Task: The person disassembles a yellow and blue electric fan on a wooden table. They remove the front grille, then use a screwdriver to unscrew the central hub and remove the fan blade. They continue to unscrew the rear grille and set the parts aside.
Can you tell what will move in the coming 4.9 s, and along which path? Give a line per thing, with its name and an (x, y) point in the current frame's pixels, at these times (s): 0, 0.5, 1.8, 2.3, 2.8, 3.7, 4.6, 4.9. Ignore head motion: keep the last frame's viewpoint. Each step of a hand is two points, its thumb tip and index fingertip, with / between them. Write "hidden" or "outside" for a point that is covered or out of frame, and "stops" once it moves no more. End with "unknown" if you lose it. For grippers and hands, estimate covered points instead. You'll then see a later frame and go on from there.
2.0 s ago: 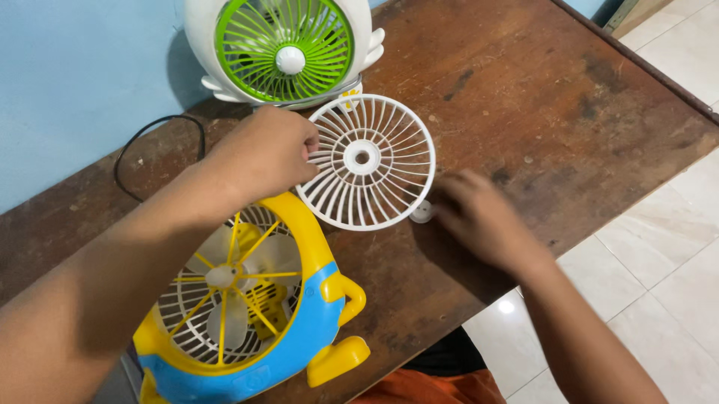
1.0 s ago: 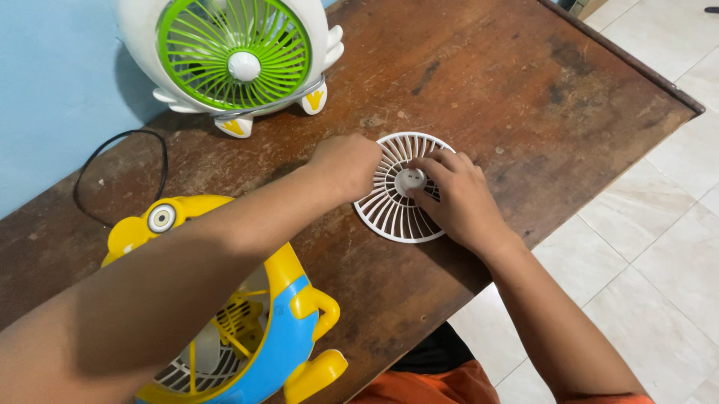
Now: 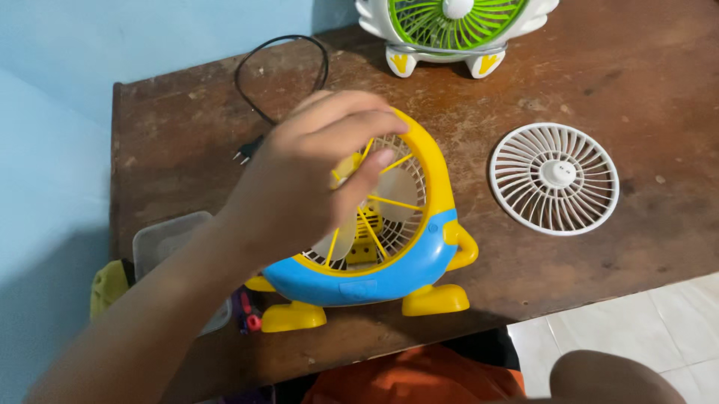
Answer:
yellow and blue electric fan: (357, 213) (344, 208) (357, 185) hidden hidden (346, 207) (331, 214) (331, 214)
red and black screwdriver: (247, 311) (247, 311) (247, 311) (247, 311) (230, 277) (194, 107) (282, 85) (273, 86)
left hand: (390, 157)/(398, 127) (256, 200)/(243, 156) (255, 182)/(254, 180) (203, 303)/(222, 288) (241, 332)/(237, 330) (137, 96)/(157, 69) (256, 93)/(223, 50) (257, 98)/(215, 53)
right hand: (516, 303)/(487, 286) (474, 231)/(451, 202) (408, 128)/(411, 125) unknown

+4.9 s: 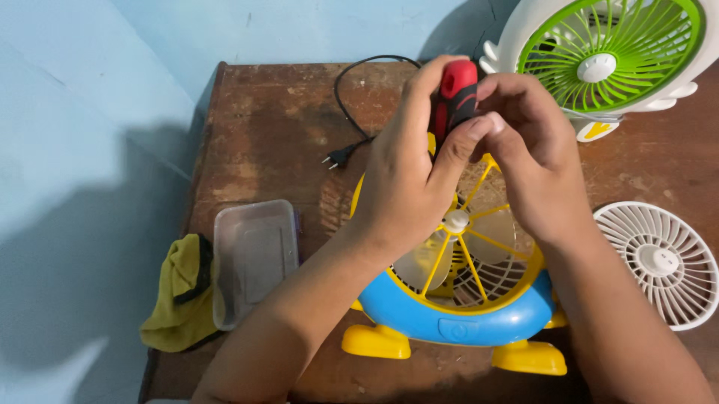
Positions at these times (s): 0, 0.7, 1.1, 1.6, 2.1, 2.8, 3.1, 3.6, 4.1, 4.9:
red and black screwdriver: (456, 112) (440, 120) (447, 111) (468, 120) (487, 150) (493, 160) (497, 175) (491, 156) (486, 149) (469, 140)
left hand: (487, 126)/(449, 75) (452, 114)/(449, 60) (462, 122)/(432, 72) (477, 148)/(458, 87) (476, 163)/(494, 112) (472, 162)/(500, 133) (484, 205)/(492, 145) (482, 190)/(475, 147) (468, 155)/(491, 134) (483, 178)/(490, 116)
right hand: (483, 121)/(476, 95) (490, 121)/(460, 103) (476, 125)/(468, 91) (478, 136)/(474, 99) (495, 148)/(495, 106) (521, 151)/(491, 123) (511, 178)/(506, 136) (511, 151)/(483, 122) (503, 139)/(487, 105) (496, 160)/(484, 103)

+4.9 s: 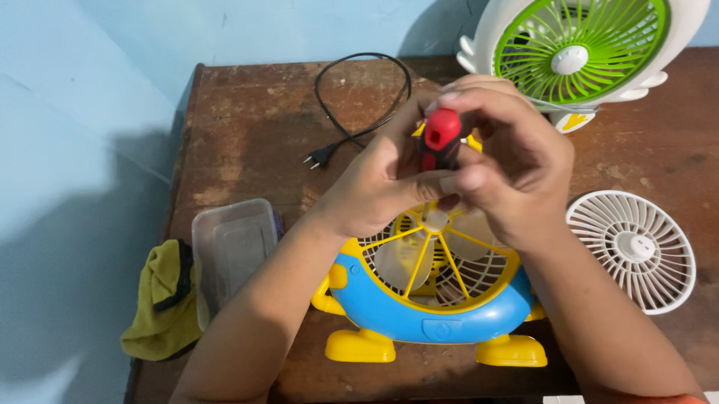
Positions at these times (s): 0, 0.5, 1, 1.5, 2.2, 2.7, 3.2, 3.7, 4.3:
red and black screwdriver: (440, 146) (445, 146) (456, 153) (459, 157) (463, 161) (474, 163) (475, 161) (465, 154) (468, 151)
left hand: (456, 184)/(463, 120) (444, 172)/(467, 113) (435, 157)/(465, 130) (437, 156)/(471, 138) (454, 188)/(469, 131) (452, 172)/(475, 142) (455, 173)/(475, 139) (448, 164)/(477, 135) (444, 157)/(472, 121)
right hand: (466, 167)/(454, 107) (456, 146)/(451, 99) (469, 150)/(455, 106) (474, 146)/(463, 114) (467, 164)/(456, 128) (490, 158)/(493, 114) (504, 152)/(485, 114) (503, 135)/(478, 109) (505, 131)/(474, 103)

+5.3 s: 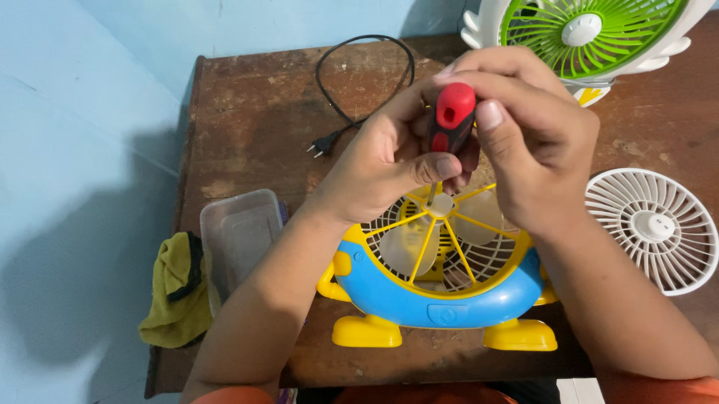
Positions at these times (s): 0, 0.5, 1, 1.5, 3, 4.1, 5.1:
red and black screwdriver: (449, 132) (470, 150) (495, 112) (484, 113) (481, 111) (481, 134) (479, 137)
left hand: (454, 168)/(465, 101) (482, 199)/(465, 127) (494, 161)/(485, 98) (490, 152)/(492, 111) (493, 152)/(489, 99) (453, 141)/(486, 111) (484, 176)/(476, 109)
right hand: (485, 104)/(455, 87) (473, 179)/(466, 110) (502, 119)/(495, 75) (496, 115)/(488, 82) (489, 110)/(480, 86) (499, 122)/(480, 93) (500, 144)/(487, 99)

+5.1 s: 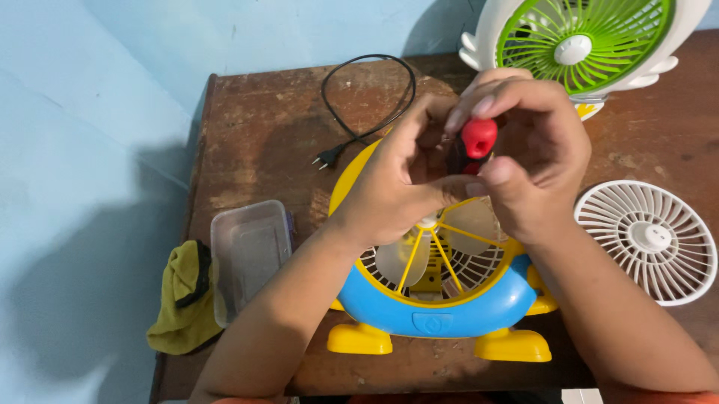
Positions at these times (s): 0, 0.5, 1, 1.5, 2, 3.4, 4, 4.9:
red and black screwdriver: (474, 149) (492, 157) (484, 162) (471, 157) (470, 153) (489, 148) (492, 147) (487, 152)
left hand: (480, 186)/(472, 124) (477, 173)/(488, 123) (475, 180)/(486, 132) (460, 165)/(477, 130) (458, 164)/(478, 121) (470, 174)/(481, 121) (468, 179)/(482, 144) (481, 197)/(469, 130)
right hand: (492, 156)/(481, 115) (508, 147)/(489, 133) (504, 154)/(484, 134) (500, 146)/(483, 123) (499, 139)/(484, 111) (523, 129)/(504, 100) (509, 137)/(485, 107) (557, 144)/(502, 106)

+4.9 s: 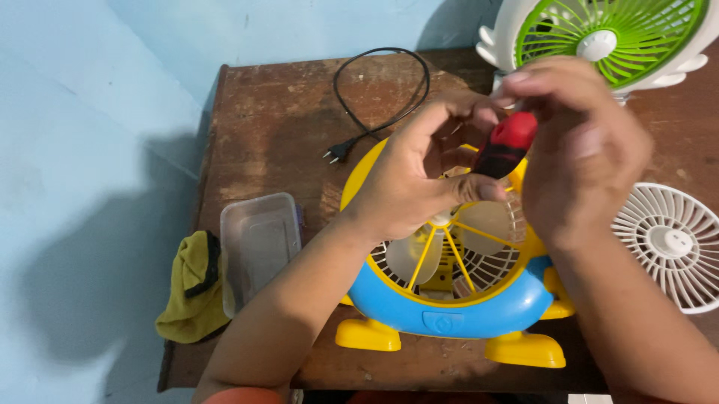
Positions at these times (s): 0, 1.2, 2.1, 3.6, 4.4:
yellow and blue electric fan: (444, 239) (444, 239) (444, 239) (467, 227) (451, 228)
red and black screwdriver: (503, 149) (348, 95) (147, 178) (167, 194) (446, 78)
small metal screw: hidden (406, 198) (238, 214) hidden hidden
left hand: (495, 196)/(485, 126) (335, 94)/(334, 60) (140, 178)/(119, 153) (154, 187)/(142, 168) (476, 86)/(446, 47)
right hand: (581, 141)/(521, 102) (462, 203)/(440, 172) (322, 197)/(300, 176) (356, 181)/(343, 162) (458, 215)/(443, 185)

